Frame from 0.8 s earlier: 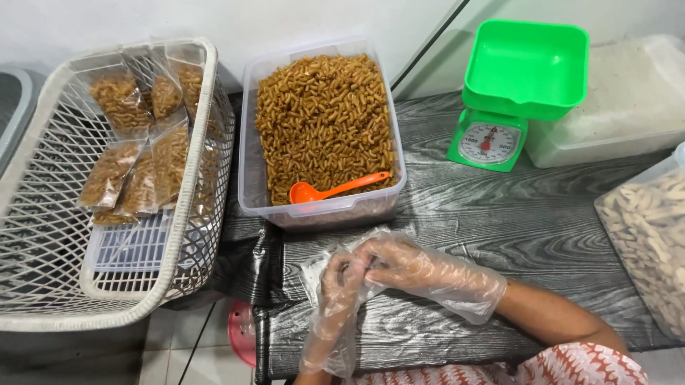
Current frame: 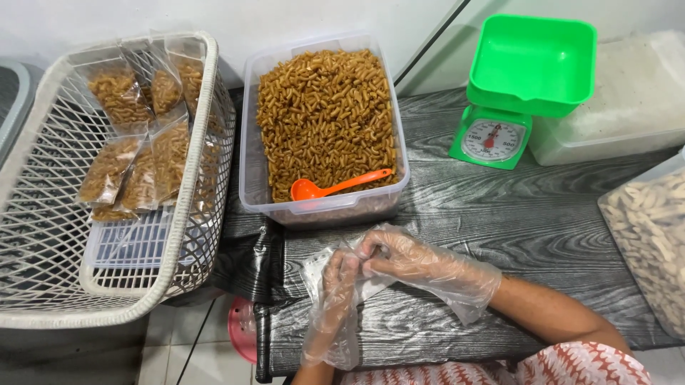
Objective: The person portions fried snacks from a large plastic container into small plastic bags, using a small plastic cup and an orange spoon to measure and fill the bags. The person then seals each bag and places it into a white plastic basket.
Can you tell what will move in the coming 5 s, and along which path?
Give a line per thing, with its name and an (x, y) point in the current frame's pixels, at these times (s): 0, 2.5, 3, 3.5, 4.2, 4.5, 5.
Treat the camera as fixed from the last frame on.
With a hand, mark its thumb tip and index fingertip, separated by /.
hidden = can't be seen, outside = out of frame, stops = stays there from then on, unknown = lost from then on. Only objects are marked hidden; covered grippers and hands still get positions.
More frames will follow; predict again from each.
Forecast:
orange plastic spoon: (336, 188) (336, 188) (336, 188) (336, 188) (336, 188) (337, 191) (320, 161)
small clear plastic bag: (359, 269) (355, 259) (359, 273) (341, 278) (165, 222) (264, 150) (271, 151)
left hand: (363, 260)/(357, 258) (371, 274)/(327, 242) (393, 281)/(356, 257) (370, 307)/(347, 266) (228, 212)/(140, 163) (291, 146)/(252, 112) (308, 163)/(263, 116)
right hand: (365, 262)/(366, 260) (367, 266)/(373, 253) (366, 293)/(377, 295) (352, 291)/(342, 288) (349, 177)/(343, 172) (365, 187)/(361, 178) (343, 159)/(342, 157)

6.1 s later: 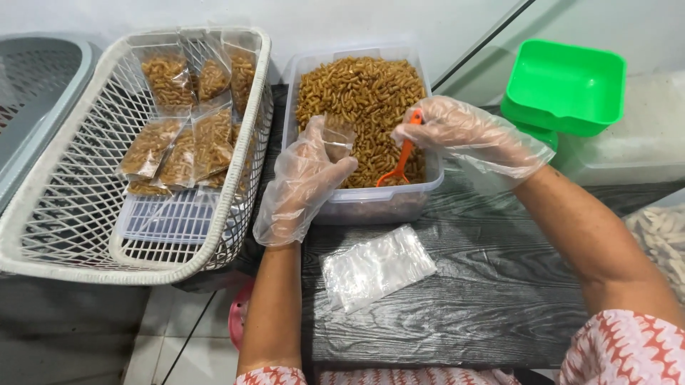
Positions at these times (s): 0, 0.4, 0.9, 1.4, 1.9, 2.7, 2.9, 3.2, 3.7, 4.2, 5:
orange plastic spoon: (402, 160) (407, 115) (354, 115) (371, 144) (414, 164) (378, 88) (353, 113) (378, 97) (394, 166) (419, 154) (351, 110)
left hand: (362, 163)/(331, 124) (355, 160)/(324, 115) (356, 159)/(339, 124) (358, 161)/(337, 123) (360, 169)/(338, 126) (352, 160)/(331, 118) (352, 158)/(333, 128) (353, 156)/(331, 115) (353, 155)/(331, 113) (351, 160)/(327, 116) (348, 159)/(335, 124)
right hand: (399, 130)/(405, 141) (431, 66)/(422, 82) (357, 112)/(358, 117) (380, 145)/(375, 137) (411, 142)/(420, 149) (407, 55)/(393, 65) (362, 108)/(365, 113) (384, 98)/(384, 103) (396, 158)/(394, 155) (413, 116)/(419, 123) (361, 97)/(363, 105)

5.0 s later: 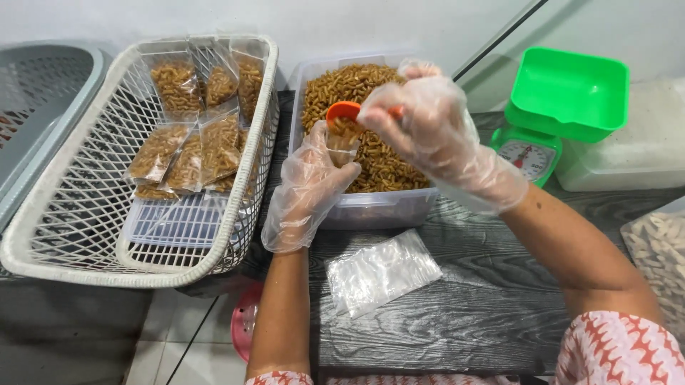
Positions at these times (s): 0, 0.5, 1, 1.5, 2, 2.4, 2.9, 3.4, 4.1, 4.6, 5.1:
orange plastic spoon: (360, 114) (386, 127) (413, 165) (414, 146) (377, 91) (339, 126) (378, 166) (416, 163) (341, 123) (407, 152) (385, 183)
right hand: (369, 101)/(370, 110) (394, 123)/(394, 123) (407, 155)/(414, 154) (422, 96)/(424, 108) (402, 42)/(400, 67) (361, 129)/(367, 120) (390, 159)/(384, 158) (415, 127)/(419, 137) (368, 105)/(370, 111) (418, 115)/(417, 122) (346, 141)/(353, 125)

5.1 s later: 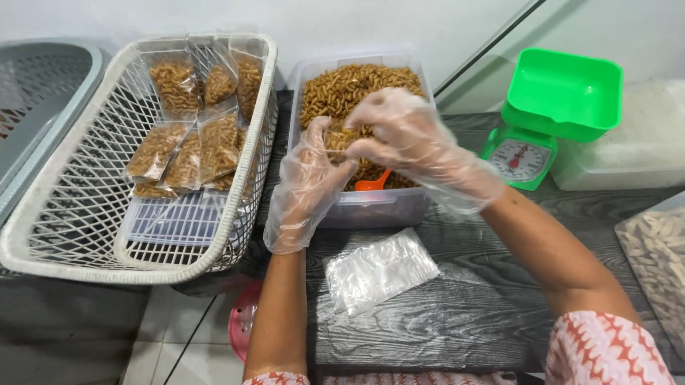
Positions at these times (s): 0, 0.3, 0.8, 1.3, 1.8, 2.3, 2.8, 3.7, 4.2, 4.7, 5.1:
small clear plastic bag: (340, 142) (338, 142) (358, 122) (365, 122) (355, 126) (336, 132) (338, 128) (367, 120) (377, 120) (344, 153) (345, 153)
left hand: (364, 164)/(341, 129) (374, 166)/(342, 123) (362, 173)/(349, 136) (336, 153)/(346, 131) (352, 147)/(325, 106) (354, 157)/(303, 96) (381, 163)/(331, 106) (372, 166)/(355, 150) (332, 142)/(333, 142) (350, 144)/(338, 125) (364, 158)/(347, 126)
right hand: (345, 139)/(352, 124) (350, 123)/(339, 124) (377, 87)/(388, 99) (380, 83)/(392, 92) (365, 88)/(366, 88) (329, 94)/(337, 102) (335, 118)/(343, 117) (371, 94)/(373, 97) (387, 91)/(395, 97) (351, 135)/(351, 136) (351, 135)/(353, 133)

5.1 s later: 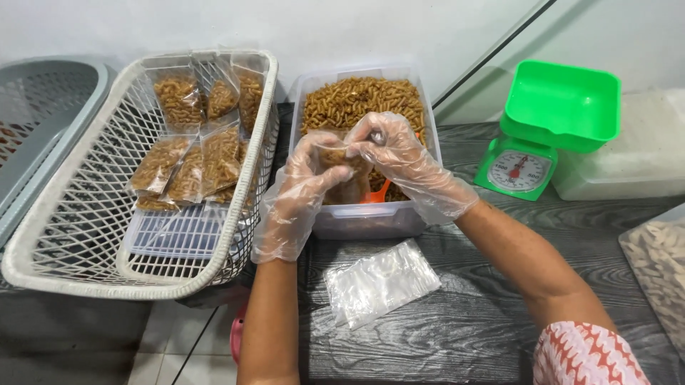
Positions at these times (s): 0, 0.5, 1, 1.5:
small clear plastic bag: (342, 168) (343, 132) (377, 99) (398, 117)
left hand: (361, 172)/(344, 141) (367, 166)/(346, 125) (332, 160)/(316, 124) (337, 169)/(335, 143)
right hand: (348, 150)/(350, 148) (337, 160)/(345, 99) (376, 117)/(366, 95) (431, 135)/(432, 119)

